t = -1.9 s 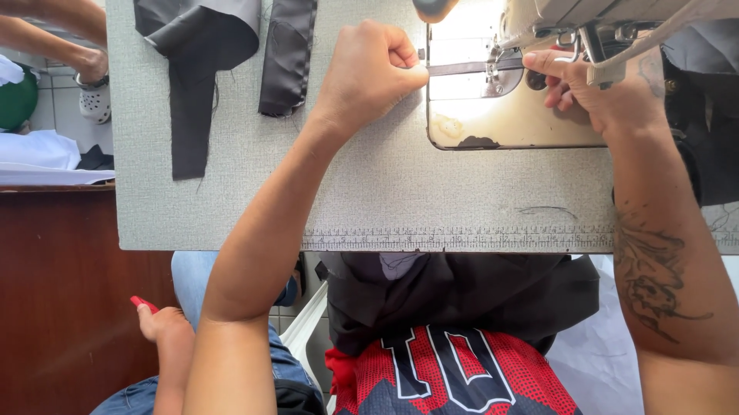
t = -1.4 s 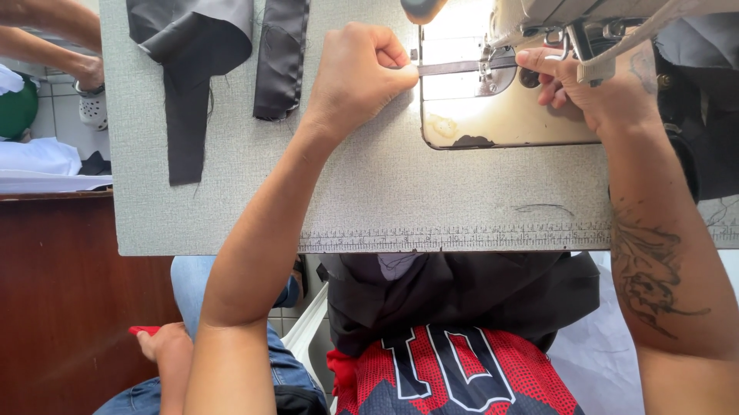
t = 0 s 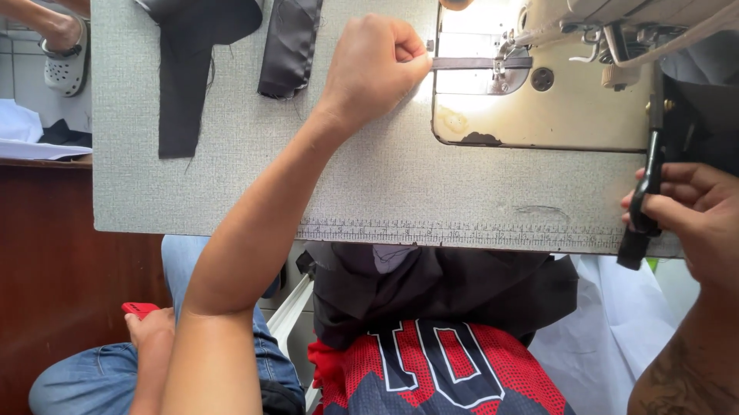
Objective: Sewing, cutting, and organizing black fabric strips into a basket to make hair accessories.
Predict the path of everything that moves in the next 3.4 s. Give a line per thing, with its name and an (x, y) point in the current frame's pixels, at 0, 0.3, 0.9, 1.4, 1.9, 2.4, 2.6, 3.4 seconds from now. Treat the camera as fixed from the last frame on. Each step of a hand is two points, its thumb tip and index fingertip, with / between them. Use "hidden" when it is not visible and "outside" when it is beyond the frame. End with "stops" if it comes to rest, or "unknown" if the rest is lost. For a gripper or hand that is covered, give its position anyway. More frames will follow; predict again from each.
large black-handled tailor scissors: (655, 121) (636, 181) (474, 233) (460, 223) (458, 223) (457, 222) (457, 222) (442, 147)
bundle of short black fabric strips: (479, 63) (479, 62) (493, 118) (495, 120) (495, 126) (514, 88) stops
left hand: (418, 63)/(422, 73) (426, 62)/(425, 74) (446, 128)/(439, 141) (446, 133)/(437, 143) (444, 139)/(428, 144) (443, 138)/(423, 144) (436, 129)/(422, 132) (389, 132)/(402, 121)
right hand: (639, 194)/(640, 177) (644, 254)/(629, 243) (495, 309)/(478, 293) (462, 299)/(465, 289) (462, 300)/(463, 289) (449, 287)/(465, 294) (453, 289)/(468, 293) (639, 68)/(647, 94)

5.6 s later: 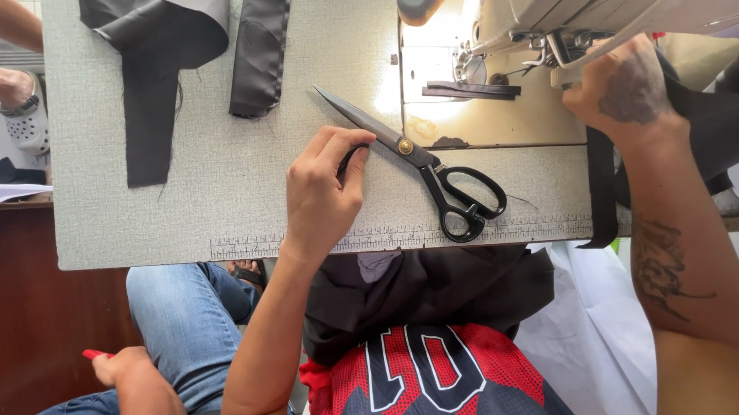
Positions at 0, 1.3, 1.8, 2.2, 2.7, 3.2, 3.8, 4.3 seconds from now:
bundle of short black fabric strips: (471, 90) (480, 152) (509, 159) (599, 139) (539, 227) (492, 195) (473, 222) (474, 233)
narrow black fabric strip: (344, 164) (322, 172) stops
left hand: (363, 148)/(372, 141) (337, 142)/(341, 116) (336, 143)/(338, 115) (338, 139)/(339, 113) (539, 313)/(520, 234) (469, 246)/(459, 233) (431, 173)/(445, 123) (445, 193)/(461, 171)
right hand: (574, 81)/(601, 93) (499, 147)/(489, 143) (524, 152)/(515, 154) (610, 148)/(614, 124) (539, 239)/(524, 220) (487, 199)/(472, 165) (470, 225)/(435, 198) (467, 221)/(434, 211)

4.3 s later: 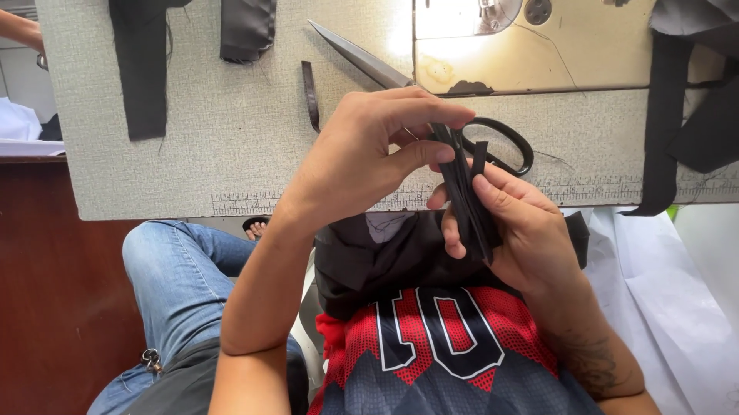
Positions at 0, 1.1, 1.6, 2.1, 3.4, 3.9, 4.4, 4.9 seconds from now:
large black-handled tailor scissors: (393, 80) (393, 80) (393, 80) (393, 80) hidden (643, 60) stops
bundle of short black fabric strips: (466, 196) (613, 220) hidden hidden hidden hidden hidden hidden
narrow black fabric strip: (314, 118) (314, 118) (314, 118) (314, 118) (222, 145) (414, 170) (417, 177) (418, 183)
left hand: (452, 147)/(473, 120) (516, 185)/(529, 156) (470, 172)/(473, 122) (346, 136)/(325, 89) (225, 153)/(232, 149) (404, 192)/(397, 187) (381, 204)/(373, 206) (366, 209)/(348, 226)
right hand: (481, 180)/(443, 167) (606, 230)/(584, 232) outside unknown

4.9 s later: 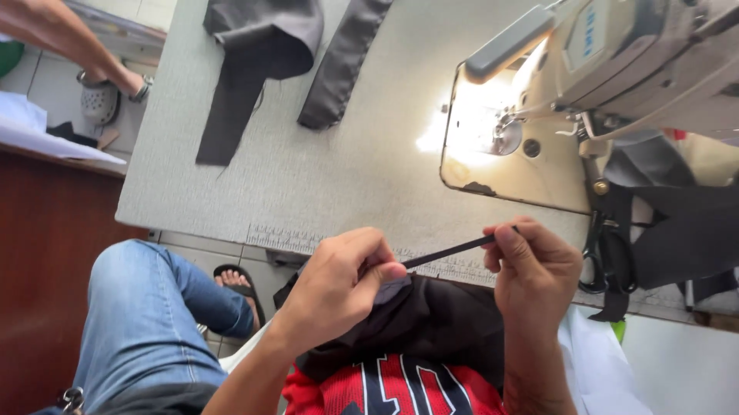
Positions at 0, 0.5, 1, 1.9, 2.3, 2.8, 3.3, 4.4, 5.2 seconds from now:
narrow black fabric strip: (446, 251) (464, 317) (485, 346) (462, 309) (451, 315) (538, 343) (504, 350) hidden hidden
large white sheet: (600, 375) (600, 375) (600, 375) (600, 375) (600, 375) (600, 375) (600, 375) outside outside
left hand: (398, 265)/(381, 276) (451, 310)/(444, 310) (485, 342)/(476, 338) (453, 301)/(451, 303) (441, 302)/(434, 302) (442, 278)/(445, 280) (431, 241)/(426, 245) (450, 229)/(442, 234) (440, 214)/(423, 216)
right hand: (498, 228)/(492, 231) (496, 271)/(485, 280) (464, 315)/(466, 313) (460, 322)/(451, 325) (458, 326)/(456, 345) (559, 364)/(559, 382) (510, 344)/(506, 336) outside outside

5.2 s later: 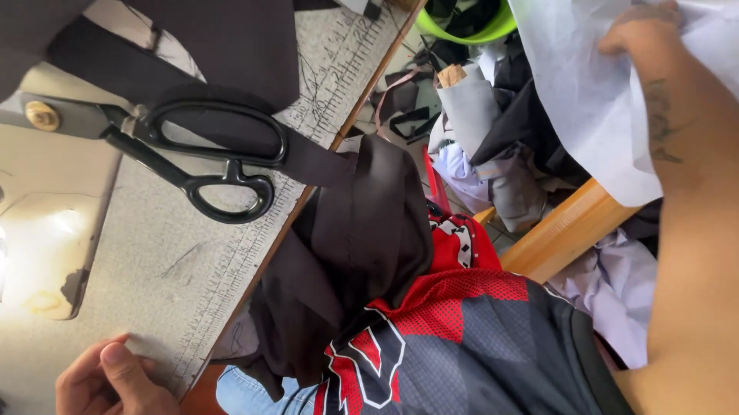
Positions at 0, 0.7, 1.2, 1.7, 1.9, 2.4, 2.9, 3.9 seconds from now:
large white sheet: (600, 98) (598, 108) (624, 84) (638, 76) stops
green plastic basket: (464, 12) (464, 12) (464, 12) outside outside outside (563, 102) (521, 208)
bunch of black fabric scraps: (462, 12) (462, 12) (462, 12) (462, 12) outside (479, 0) (512, 47) (564, 137)
left hand: (107, 340)/(119, 342) (109, 340)/(120, 339) (108, 338)/(120, 333) (112, 338)/(131, 331) (109, 338)/(121, 335) (100, 349)/(111, 343) (503, 118)/(509, 73) (565, 159)/(577, 135)
right hand: (601, 44)/(630, 38) (494, 53)/outside (541, 37)/(548, 6) (509, 15)/(513, 35) (483, 29)/(487, 30) (505, 54)/(511, 46) (546, 132)/(547, 119) (558, 184)/(568, 206)

